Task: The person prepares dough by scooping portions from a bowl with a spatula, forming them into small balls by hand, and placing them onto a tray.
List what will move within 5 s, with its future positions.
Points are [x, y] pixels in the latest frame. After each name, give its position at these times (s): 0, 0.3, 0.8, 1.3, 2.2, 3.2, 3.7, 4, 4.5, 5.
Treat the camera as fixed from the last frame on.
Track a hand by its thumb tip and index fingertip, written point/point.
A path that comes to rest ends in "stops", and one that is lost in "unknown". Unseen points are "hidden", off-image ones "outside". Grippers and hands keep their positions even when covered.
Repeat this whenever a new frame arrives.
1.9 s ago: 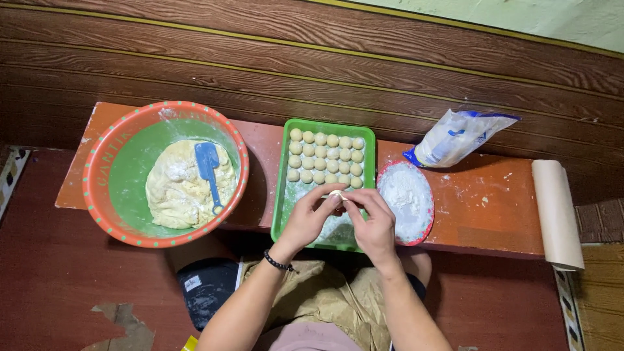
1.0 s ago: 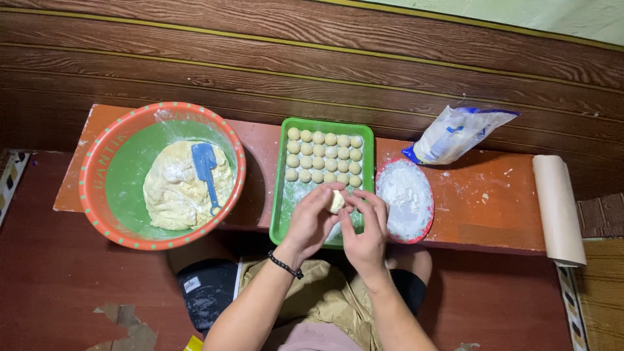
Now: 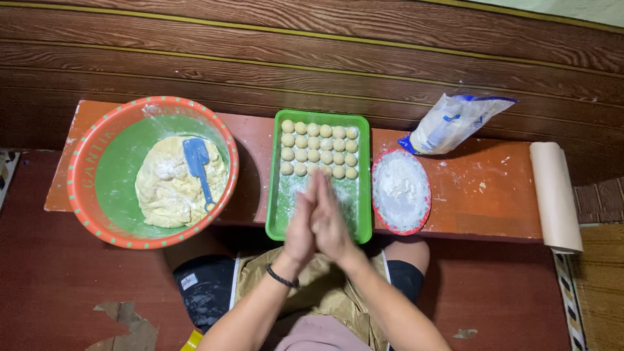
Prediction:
left hand: [305, 196]/[321, 181] [292, 189]/[323, 181] [294, 220]/[344, 194] [323, 194]/[338, 189] [312, 197]/[346, 192] [316, 197]/[354, 187] [316, 192]/[354, 190] [306, 186]/[334, 176] [315, 190]/[329, 186] [327, 198]/[338, 197]
right hand: [333, 195]/[334, 165] [291, 261]/[304, 189] [284, 248]/[290, 190] [305, 229]/[308, 181] [272, 267]/[271, 209] [298, 231]/[301, 174] [304, 219]/[307, 169] [292, 223]/[301, 180] [289, 237]/[303, 176] [288, 242]/[302, 178]

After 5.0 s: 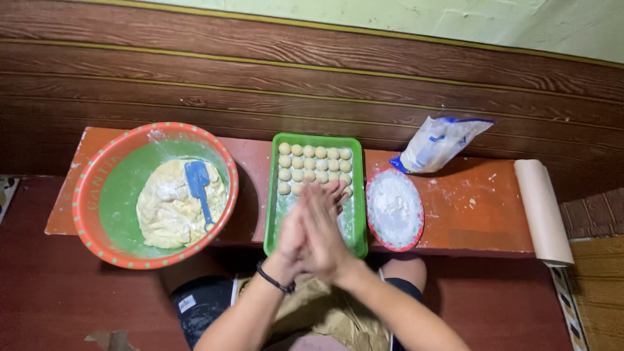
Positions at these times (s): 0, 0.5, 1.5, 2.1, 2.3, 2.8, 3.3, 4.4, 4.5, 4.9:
small pale dough piece: hidden [318, 211] [341, 218] [341, 218] [337, 222] [338, 214] [332, 214] [334, 216] [334, 216] [328, 217]
left hand: [323, 210]/[333, 209] [310, 195]/[322, 193] [334, 216]/[335, 212] [338, 223]/[340, 214] [332, 217]/[333, 216] [332, 220]/[335, 211] [328, 213]/[326, 209] [326, 211]/[333, 197] [325, 214]/[333, 199] [327, 211]/[326, 203]
right hand: [286, 251]/[299, 190] [312, 219]/[316, 192] [355, 211]/[345, 199] [348, 222]/[336, 209] [343, 222]/[332, 208] [349, 211]/[341, 206] [342, 214]/[338, 202] [333, 216]/[336, 193] [335, 213]/[337, 191] [334, 215]/[330, 195]

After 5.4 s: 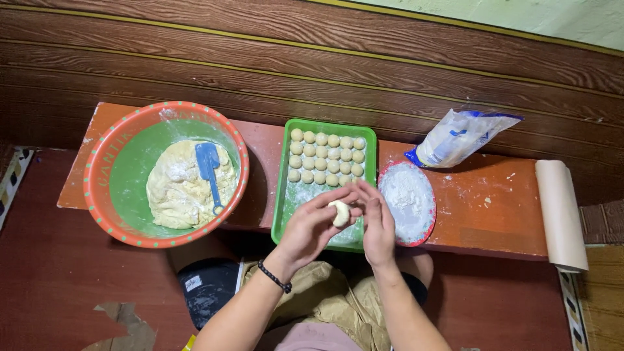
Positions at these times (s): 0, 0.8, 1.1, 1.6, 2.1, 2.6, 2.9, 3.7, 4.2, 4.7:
small pale dough piece: [339, 213] [318, 214] [330, 210] [324, 211] [329, 217] [334, 209] [328, 212] [330, 205] [329, 216] [324, 214]
left hand: [338, 207]/[349, 191] [316, 191]/[324, 192] [317, 194]/[336, 185] [316, 185]/[342, 179] [323, 192]/[336, 190] [325, 193]/[341, 193] [321, 192]/[337, 195] [318, 189]/[333, 188] [320, 191]/[335, 191] [314, 190]/[331, 192]
right hand: [373, 199]/[358, 178] [348, 207]/[343, 195] [323, 221]/[333, 200] [332, 214]/[351, 190] [320, 215]/[324, 194] [328, 211]/[334, 193] [322, 216]/[324, 187] [323, 209]/[324, 202] [327, 209]/[324, 190] [318, 211]/[321, 180]

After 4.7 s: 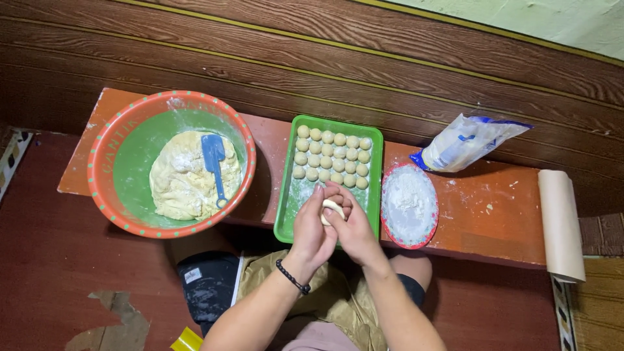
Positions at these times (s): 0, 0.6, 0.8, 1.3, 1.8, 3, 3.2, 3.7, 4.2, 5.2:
right hand: [325, 208]/[330, 176] [328, 212]/[332, 180] [326, 209]/[332, 174] [324, 221]/[338, 181] [332, 211]/[333, 177] [324, 212]/[328, 176] [334, 217]/[337, 180] [333, 197]/[330, 178] [319, 218]/[336, 176] [330, 201]/[347, 170]

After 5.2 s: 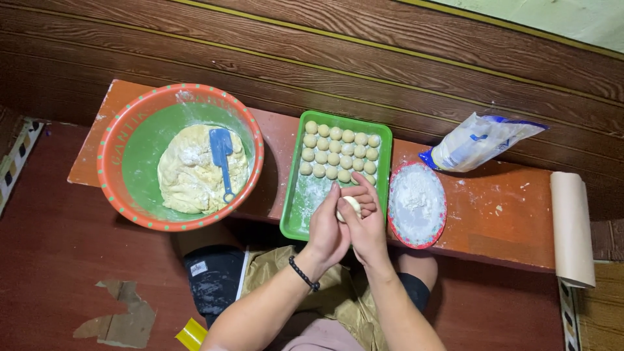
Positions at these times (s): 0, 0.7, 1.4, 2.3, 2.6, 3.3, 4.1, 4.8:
small pale dough piece: [348, 208] [351, 204] [367, 226] [353, 217] [349, 218] hidden hidden hidden
left hand: [337, 185]/[351, 183] [346, 193]/[359, 183] [367, 228]/[357, 181] [342, 205]/[357, 178] [335, 191]/[355, 174] [331, 179]/[357, 165] [338, 194]/[369, 187] [326, 192]/[366, 190]
right hand: [337, 198]/[355, 168] [350, 197]/[366, 165] [419, 195]/[394, 164] [355, 221]/[366, 160] [336, 219]/[356, 165] [326, 255]/[333, 180] [331, 223]/[338, 170] [317, 242]/[319, 192]

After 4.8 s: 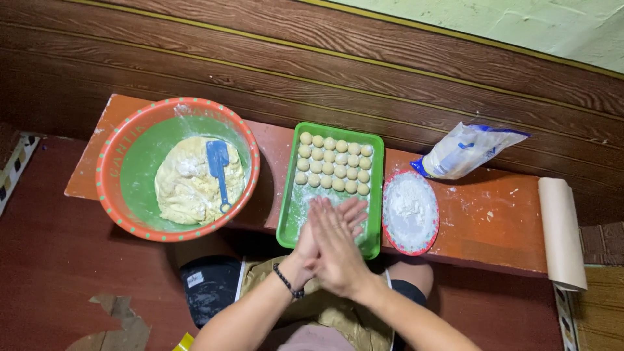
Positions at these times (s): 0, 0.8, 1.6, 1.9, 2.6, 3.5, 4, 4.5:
left hand: [320, 203]/[359, 201] [333, 218]/[351, 202] [328, 225]/[338, 210] [323, 200]/[346, 191] [316, 199]/[358, 205] [316, 198]/[349, 198] [325, 207]/[352, 200] [338, 205]/[352, 200]
right hand: [312, 252]/[314, 203] [305, 245]/[308, 238] [326, 216]/[326, 181] [328, 218]/[327, 180] [311, 240]/[308, 205] [322, 225]/[328, 196] [313, 229]/[308, 199] [308, 245]/[307, 205]

